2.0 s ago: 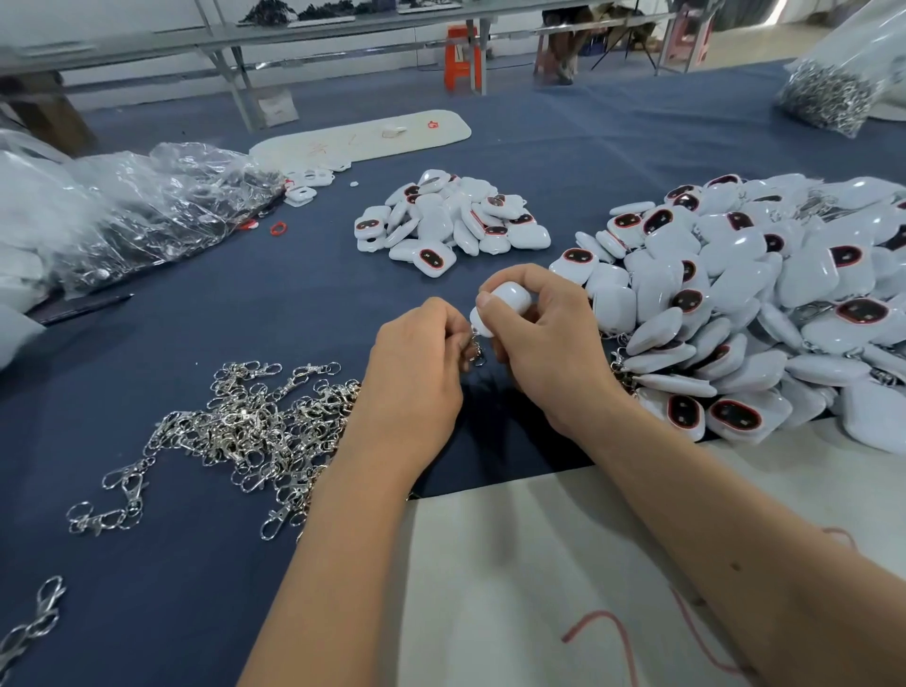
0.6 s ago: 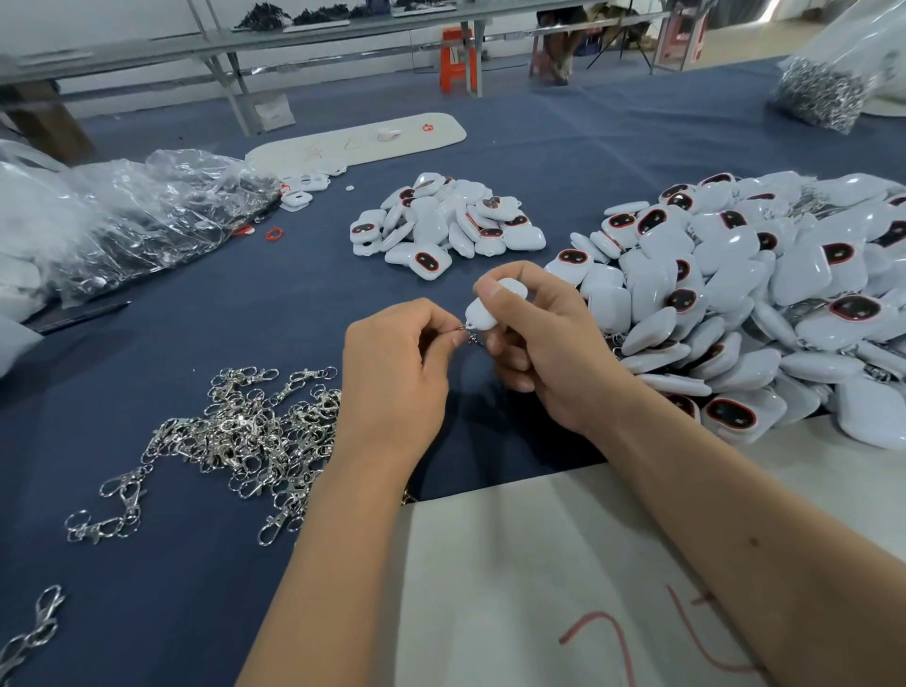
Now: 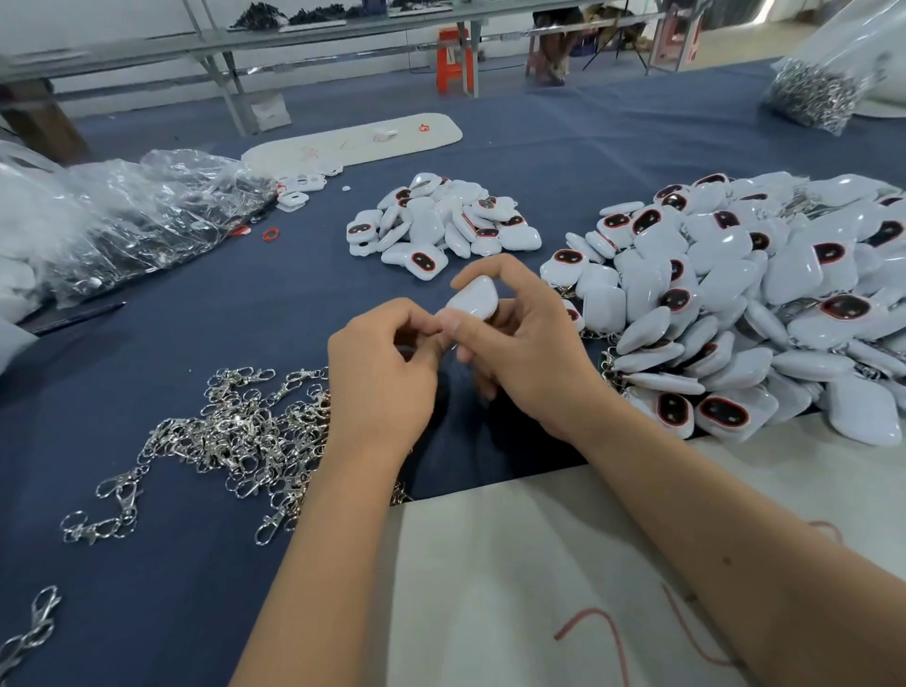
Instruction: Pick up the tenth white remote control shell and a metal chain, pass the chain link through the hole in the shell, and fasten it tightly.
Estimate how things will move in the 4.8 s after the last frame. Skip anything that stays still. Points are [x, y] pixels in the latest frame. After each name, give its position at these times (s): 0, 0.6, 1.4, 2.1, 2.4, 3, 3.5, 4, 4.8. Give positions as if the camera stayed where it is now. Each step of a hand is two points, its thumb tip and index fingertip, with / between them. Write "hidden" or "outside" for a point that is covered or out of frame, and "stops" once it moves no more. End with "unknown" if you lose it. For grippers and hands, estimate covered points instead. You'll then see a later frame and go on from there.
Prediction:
metal chain with clasp: [451, 332] [431, 326] [450, 329] [429, 320] [432, 321] [439, 321] [435, 346] [440, 320] [437, 329]
left hand: [440, 336]/[443, 341] [427, 314]/[431, 311] [433, 310]/[443, 315] [419, 315]/[431, 312] [419, 341]/[439, 340] [426, 311]/[436, 307] [420, 334]/[427, 340] [425, 310]/[416, 298] [419, 329]/[441, 323]
right hand: [443, 312]/[460, 295] [461, 308]/[454, 284] [468, 299]/[455, 279] [458, 296]/[455, 295] [447, 315]/[459, 305] [470, 291]/[451, 282] [455, 308]/[451, 296] [470, 289]/[453, 281] [462, 297]/[458, 290]

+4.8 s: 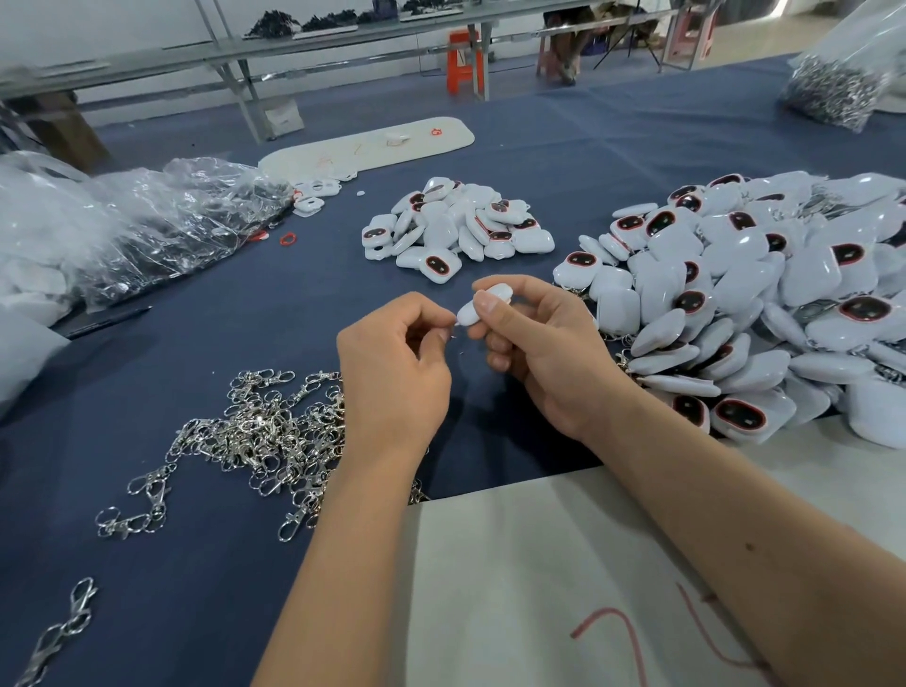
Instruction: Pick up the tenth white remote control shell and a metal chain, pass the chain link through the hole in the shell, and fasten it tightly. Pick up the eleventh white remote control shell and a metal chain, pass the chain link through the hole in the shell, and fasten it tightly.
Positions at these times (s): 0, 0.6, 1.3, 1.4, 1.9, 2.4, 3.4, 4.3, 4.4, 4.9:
white remote control shell: [484, 302] [562, 267] [547, 297] [547, 297] [547, 297] [547, 297] [547, 297] [547, 297] [547, 297] hidden
metal chain with clasp: [452, 331] [534, 315] [535, 323] [535, 323] [535, 323] hidden hidden hidden hidden hidden
white remote control shell: [439, 265] [439, 265] [439, 265] [439, 265] [455, 295] [474, 328] [503, 335] [508, 328] stops
metal chain with clasp: hidden hidden [400, 395] [399, 396] [401, 389] [416, 325] [444, 331] [467, 345] stops
left hand: [434, 332]/[456, 326] [414, 328]/[425, 317] [391, 372]/[403, 361] [401, 375]/[399, 364] [407, 391]/[393, 389] [410, 328]/[407, 325] [428, 334]/[431, 312] [452, 332]/[460, 338] [448, 332]/[459, 337] [447, 326]/[457, 337]
right hand: [476, 300]/[473, 293] [544, 262]/[577, 240] [443, 348]/[421, 292] [431, 332]/[418, 278] [424, 304]/[417, 277] [445, 305]/[456, 323] [458, 326]/[455, 345] [474, 323]/[469, 332] stops

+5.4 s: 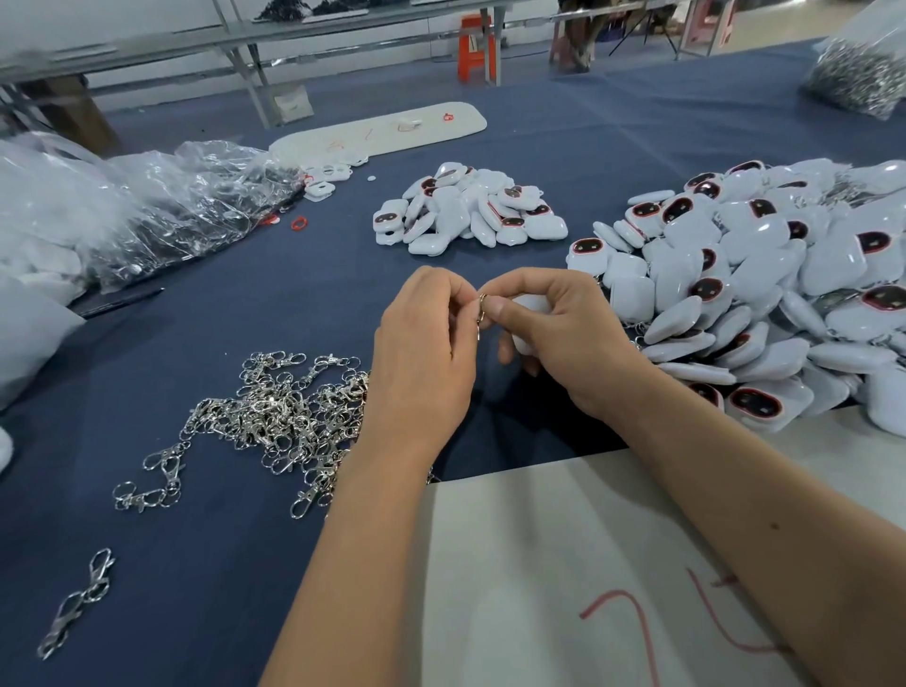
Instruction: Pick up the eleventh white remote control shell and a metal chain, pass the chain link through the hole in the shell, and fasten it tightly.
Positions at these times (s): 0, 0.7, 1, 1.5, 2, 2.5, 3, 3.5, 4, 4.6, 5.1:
white remote control shell: [528, 313] [525, 319] [524, 314] [521, 314] [519, 317] [520, 302] [523, 284] [514, 295] [519, 298] [519, 299] [526, 290]
metal chain with clasp: [481, 313] [478, 322] [476, 318] [474, 319] [469, 321] [487, 333] [503, 342] [501, 338] [499, 340] [497, 340] [499, 326]
left hand: [468, 301]/[471, 310] [464, 311]/[469, 322] [465, 308]/[470, 320] [449, 304]/[459, 313] [444, 309]/[454, 316] [467, 324]/[472, 336] [490, 348]/[494, 348] [484, 343]/[492, 346] [479, 341]/[487, 345] [479, 339]/[483, 348] [483, 313]/[489, 315]
right hand: [487, 304]/[478, 313] [485, 307]/[478, 327] [491, 309]/[483, 328] [490, 299]/[481, 312] [488, 293]/[481, 308] [505, 303]/[487, 267] [501, 292]/[503, 248] [497, 283]/[502, 280] [502, 287]/[512, 288] [504, 287]/[515, 289] [512, 277]/[523, 285]

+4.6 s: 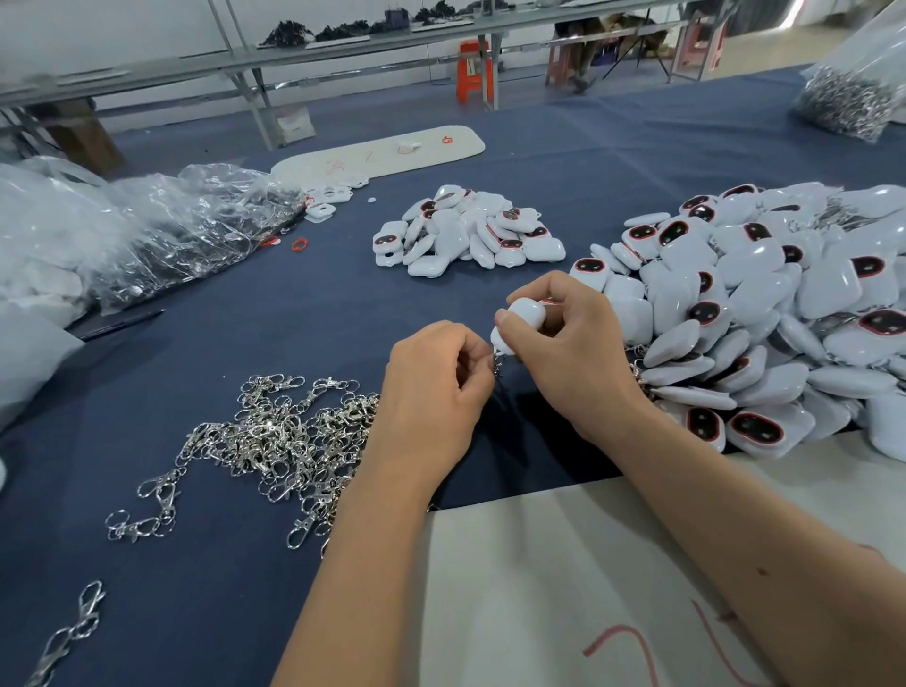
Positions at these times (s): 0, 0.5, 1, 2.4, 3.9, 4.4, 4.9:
white remote control shell: [518, 322] [525, 313] [519, 308] [498, 305] [490, 310] [498, 310] [500, 308]
metal chain with clasp: [497, 364] [498, 350] [493, 342] [458, 342] [458, 323] stops
left hand: [478, 362]/[483, 371] [482, 337]/[488, 339] [480, 329]/[484, 324] [453, 321]/[450, 311] [448, 320]/[447, 316] [446, 328]/[452, 329] [454, 331]/[459, 329]
right hand: [503, 311]/[515, 313] [510, 301]/[522, 309] [509, 289]/[512, 294] [497, 311]/[498, 288] [483, 328]/[483, 292] [488, 323]/[491, 295] [491, 319]/[490, 291]

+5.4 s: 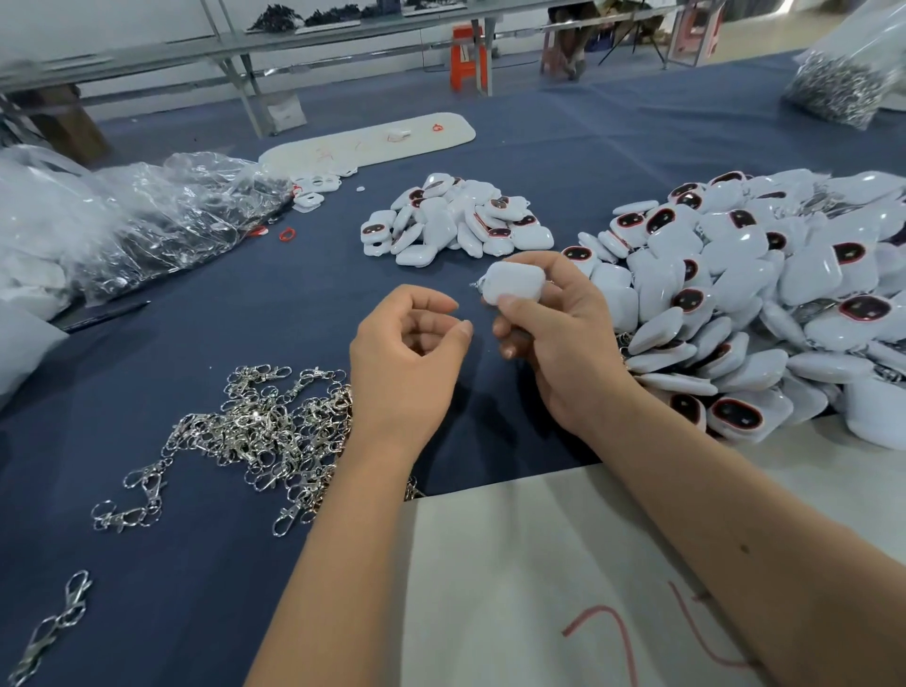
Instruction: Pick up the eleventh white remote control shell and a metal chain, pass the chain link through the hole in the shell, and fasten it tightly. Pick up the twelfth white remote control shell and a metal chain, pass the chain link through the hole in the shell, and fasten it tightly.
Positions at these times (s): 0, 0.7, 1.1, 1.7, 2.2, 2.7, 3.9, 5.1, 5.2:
white remote control shell: [512, 283] [505, 310] [572, 278] [578, 298] stops
metal chain with clasp: [477, 286] [471, 332] hidden hidden hidden hidden hidden hidden hidden
white remote control shell: [416, 255] [416, 255] [416, 255] [402, 259] [404, 284] [405, 285] [476, 319] [504, 323] [524, 323]
metal chain with clasp: hidden hidden hidden hidden hidden [424, 422] hidden [447, 310] [441, 324]
left hand: [460, 327]/[455, 312] [432, 337]/[450, 313] [432, 337]/[443, 314] [370, 348]/[390, 341] [380, 482]/[424, 410] [442, 443]/[424, 410] [431, 336]/[404, 355] [431, 319]/[421, 310] [434, 319]/[420, 312]
right hand: [503, 308]/[499, 279] [494, 323]/[490, 283] [571, 318]/[548, 268] [410, 302]/[404, 265] [397, 288]/[397, 269] [399, 288]/[401, 265] [496, 281]/[477, 305] [470, 293]/[480, 307] [478, 299]/[485, 305]

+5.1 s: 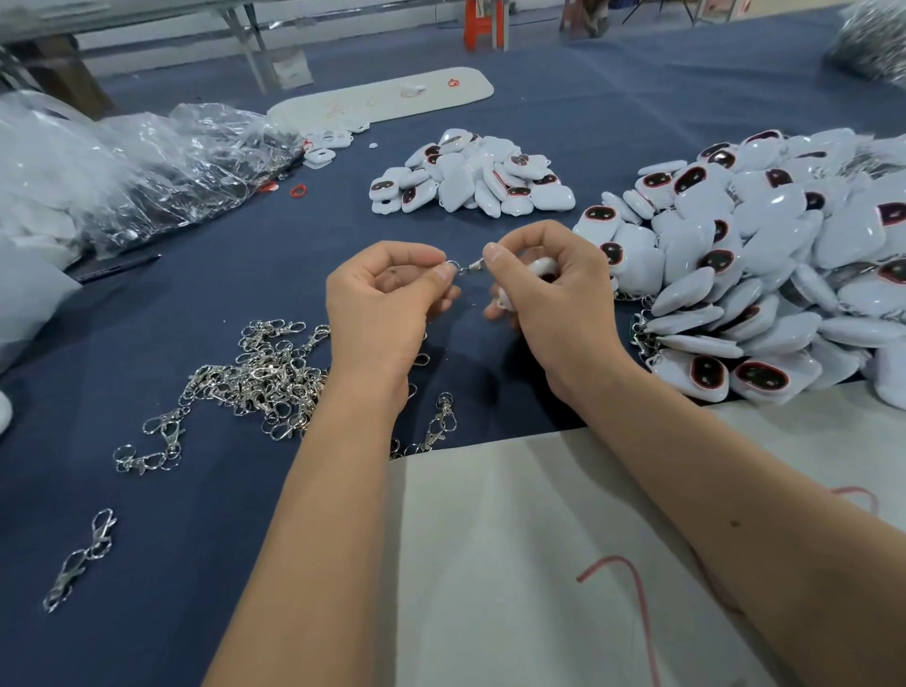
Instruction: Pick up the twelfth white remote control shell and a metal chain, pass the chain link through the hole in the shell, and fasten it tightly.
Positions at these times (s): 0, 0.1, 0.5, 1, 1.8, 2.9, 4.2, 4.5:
white remote control shell: [525, 279] [546, 280] [523, 292] [521, 295] [511, 297] [524, 294] stops
metal chain with clasp: [466, 266] [459, 280] [463, 287] [454, 290] [461, 298] [473, 292] stops
left hand: [450, 275]/[440, 265] [453, 275]/[438, 267] [456, 270]/[447, 267] [449, 280]/[446, 272] [450, 283]/[448, 273] [464, 279]/[468, 281] stops
right hand: [491, 248]/[501, 263] [498, 256]/[505, 262] [474, 276]/[458, 279] [465, 283]/[450, 272] [467, 290]/[454, 279] [484, 271]/[470, 264] [478, 279]/[459, 272] [478, 280]/[472, 279]

